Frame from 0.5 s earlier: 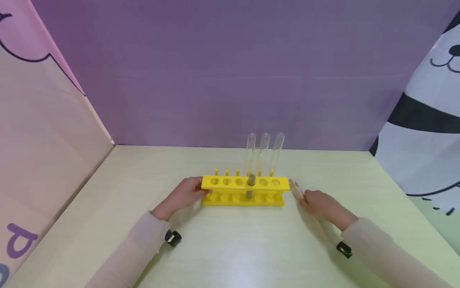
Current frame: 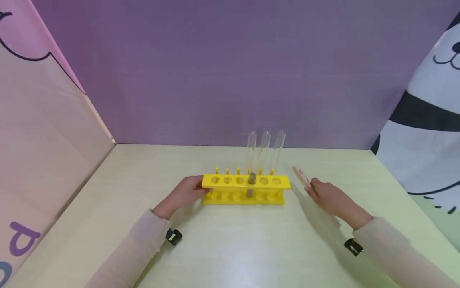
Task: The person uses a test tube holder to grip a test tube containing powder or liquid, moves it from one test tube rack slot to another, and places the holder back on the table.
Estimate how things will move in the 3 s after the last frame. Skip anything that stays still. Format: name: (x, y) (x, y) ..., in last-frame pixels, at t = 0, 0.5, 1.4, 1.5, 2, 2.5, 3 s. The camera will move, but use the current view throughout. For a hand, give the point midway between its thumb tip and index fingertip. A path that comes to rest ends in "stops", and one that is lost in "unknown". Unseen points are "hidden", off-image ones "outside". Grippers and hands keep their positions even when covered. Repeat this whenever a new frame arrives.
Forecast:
wooden test tube holder: (310, 189) (311, 177) (312, 169) (311, 169) (304, 166) (297, 159) (291, 150)
right hand: (309, 191) (313, 180) (318, 179) (316, 179) (308, 176) (305, 170) (298, 163)

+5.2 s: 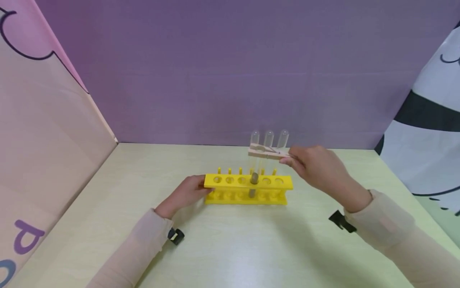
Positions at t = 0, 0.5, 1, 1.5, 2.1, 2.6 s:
wooden test tube holder: (283, 155) (283, 159) (280, 162) (279, 166) (277, 169) (276, 173)
right hand: (290, 167) (288, 169) (288, 172) (286, 174) (284, 179) (283, 182)

